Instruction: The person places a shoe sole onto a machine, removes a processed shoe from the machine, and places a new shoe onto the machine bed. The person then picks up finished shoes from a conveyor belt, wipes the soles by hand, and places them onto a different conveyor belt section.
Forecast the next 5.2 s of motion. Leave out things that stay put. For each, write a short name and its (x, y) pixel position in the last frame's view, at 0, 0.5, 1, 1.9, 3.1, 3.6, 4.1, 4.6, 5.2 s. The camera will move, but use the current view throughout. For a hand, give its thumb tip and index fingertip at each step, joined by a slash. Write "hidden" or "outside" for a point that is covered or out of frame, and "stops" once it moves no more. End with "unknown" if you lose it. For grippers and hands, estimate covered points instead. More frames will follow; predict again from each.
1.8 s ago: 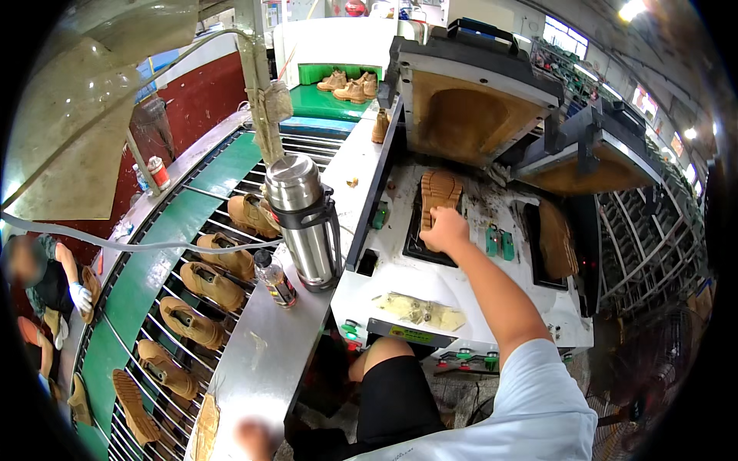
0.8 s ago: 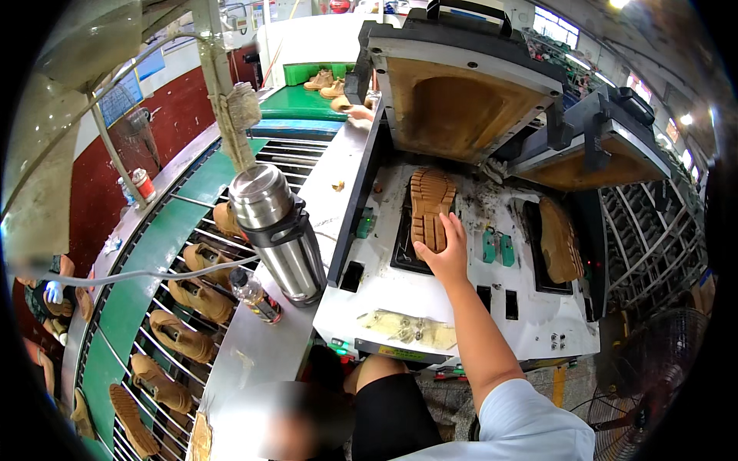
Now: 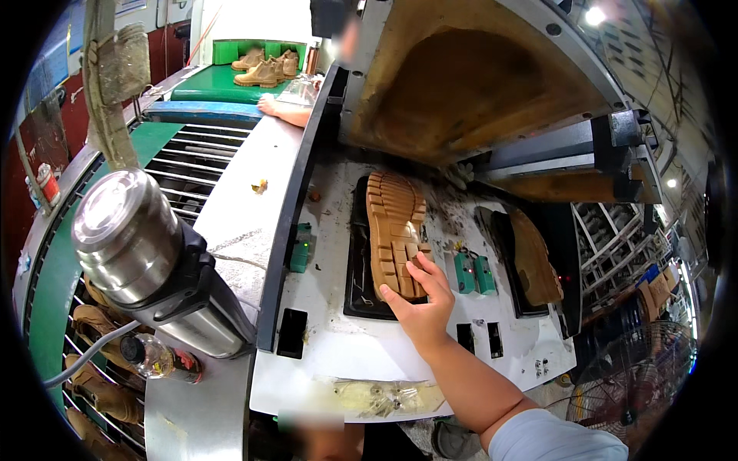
tan suede boot: (397, 234) (401, 233) (412, 242) (446, 251) (460, 243) (573, 279) hidden hidden hidden
tan suede boot: (535, 257) (535, 257) (535, 257) (535, 257) (535, 257) (535, 257) (535, 257) (530, 259) (565, 313)
left hand: (323, 389)/(331, 387) (322, 382)/(330, 378) (327, 369)/(335, 364) (331, 358)/(340, 353) (335, 351)/(345, 344) (328, 378)/(336, 367) (293, 446)/(270, 415) outside/(274, 456) outside
right hand: (386, 289)/(410, 264) (385, 290)/(408, 266) (390, 289)/(410, 269) (384, 289)/(405, 274) (383, 291)/(402, 278) (374, 292)/(396, 276) (484, 268)/(494, 258) (530, 270)/(539, 247) (539, 327)/(556, 316)

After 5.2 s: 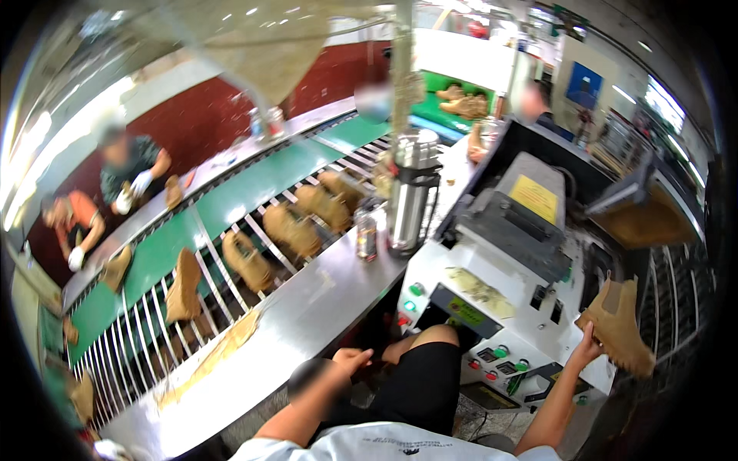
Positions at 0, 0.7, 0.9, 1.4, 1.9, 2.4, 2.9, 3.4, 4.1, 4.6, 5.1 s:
tan suede boot: (617, 325) (237, 346) (194, 386) (175, 386) (169, 391) (193, 299) (208, 292) stops
tan suede boot: (183, 287) (183, 287) (183, 287) (185, 285) (241, 306) (333, 361) (312, 367) (367, 348) (600, 299) (606, 278) (601, 277)
left hand: (372, 350)/(370, 362) (233, 379)/(238, 359) (196, 413)/(197, 399) (194, 418)/(180, 409) (174, 414)/(165, 398) (180, 300)/(176, 293) (241, 369)/(244, 367) (316, 389)/(312, 390) (449, 340)/(449, 334) (320, 332)/(314, 334) (316, 330)/(308, 324)
right hand: (594, 325)/(611, 329) (275, 356)/(277, 333) (225, 331)/(235, 308) (189, 313)/(205, 290) (277, 307)/(266, 303) (364, 374)/(349, 370) (344, 379)/(331, 359) (411, 394)/(393, 347) (592, 349)/(620, 318) (611, 275)/(630, 264) (599, 281)/(613, 279)

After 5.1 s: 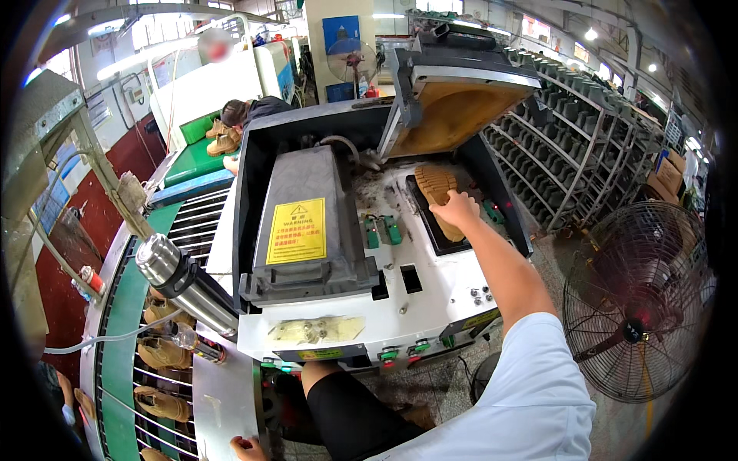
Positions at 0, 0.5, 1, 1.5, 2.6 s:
tan suede boot: hidden hidden (298, 250) (306, 221) (225, 385)
left hand: (249, 438)/(241, 437) (410, 382)/(408, 380) (362, 383)/(359, 379) outside (226, 452)/(227, 426)
right hand: (438, 210)/(453, 195) (532, 310)/(528, 316) (453, 391)/(450, 377) (288, 238)/(312, 201) (239, 436)/(228, 404)

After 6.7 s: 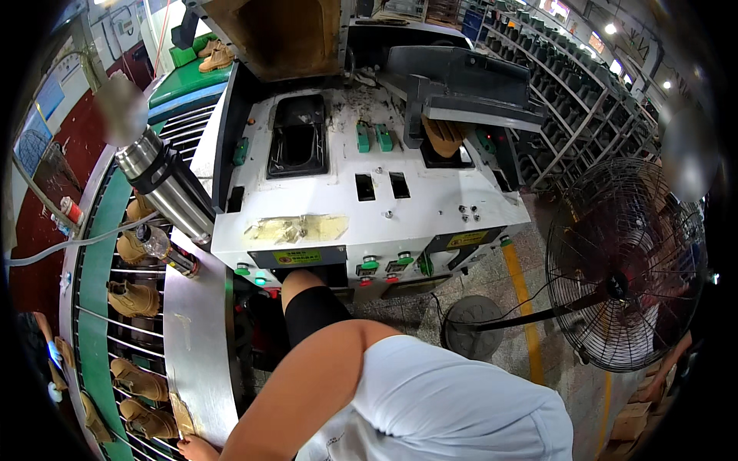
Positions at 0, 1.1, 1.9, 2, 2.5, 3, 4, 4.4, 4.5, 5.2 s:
tan suede boot: (445, 136) (437, 116) (224, 289) (164, 353) (129, 344) (134, 329) (132, 314) stops
left hand: (181, 434)/(180, 438) (208, 442)/(201, 443) (228, 332)/(227, 273) (207, 363)/(197, 310) (130, 361)/(123, 354) (123, 324)/(114, 337) outside outside outside unknown
right hand: outside (447, 118)/(461, 95) (326, 297)/(308, 249) (279, 334)/(259, 300) (242, 266)/(234, 260) (245, 263)/(243, 259) (253, 239)/(251, 239) (273, 210)/(269, 207) (277, 204)/(276, 200) (306, 194)/(315, 186)

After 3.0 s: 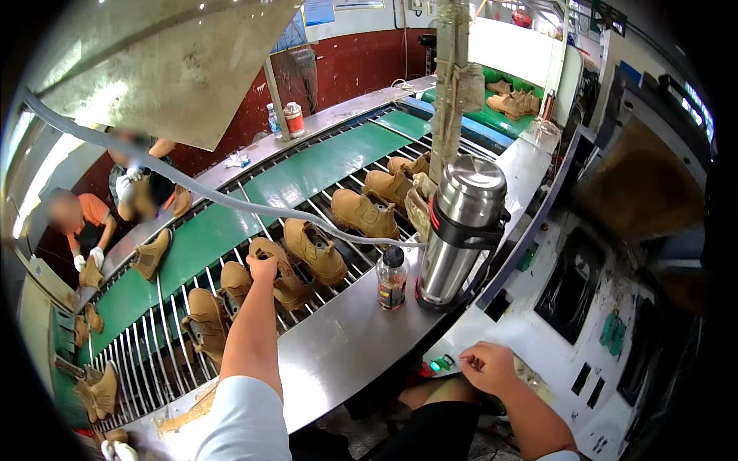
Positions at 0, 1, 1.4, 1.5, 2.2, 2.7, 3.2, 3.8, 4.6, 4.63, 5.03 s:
tan suede boot: (280, 274) (293, 258) stops
tan suede boot: hidden (101, 337) (101, 337) (101, 337) (111, 326) (112, 327) (149, 350) outside (532, 459) (529, 460) (516, 456)
left hand: (273, 257)/(251, 253) (221, 418)/(224, 424) (155, 376)/(155, 376) (139, 367)/(143, 369) (111, 313)/(118, 343) (112, 316)/(118, 336) (152, 385)/(169, 377) outside outside outside outside/(463, 443)
right hand: (462, 363)/(463, 358) (477, 339)/(477, 339) (508, 325)/(508, 320) (516, 325)/(517, 320) (541, 338)/(549, 333) (533, 349)/(540, 346) (404, 395)/(403, 390) outside outside/(558, 417) outside/(564, 416) outside/(560, 444)

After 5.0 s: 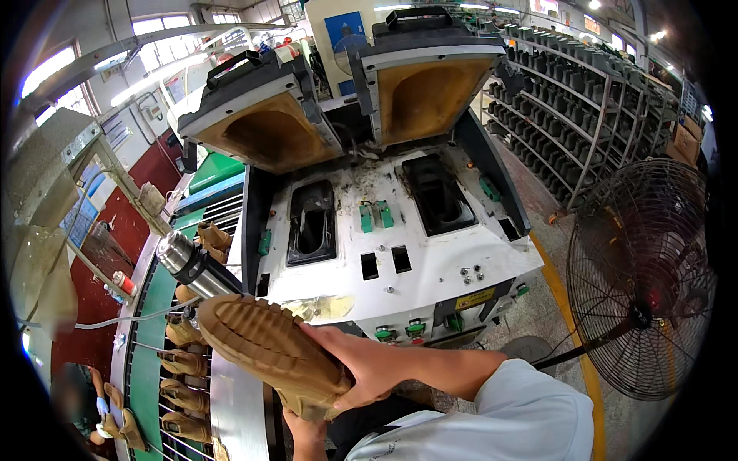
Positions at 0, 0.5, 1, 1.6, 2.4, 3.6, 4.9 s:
tan suede boot: (277, 352) (363, 303) (442, 197) (437, 181) (447, 181) hidden hidden
left hand: (310, 393)/(297, 373) (352, 345)/(347, 326) (368, 367)/(368, 368) (384, 368)/(378, 371) (427, 358)/(427, 356) outside unknown
right hand: (338, 402)/(305, 324) (391, 343)/(392, 284) (462, 231)/(478, 177) (432, 186)/(445, 160) (533, 289)/(530, 295) (393, 331)/(398, 336) (367, 374)/(376, 375)

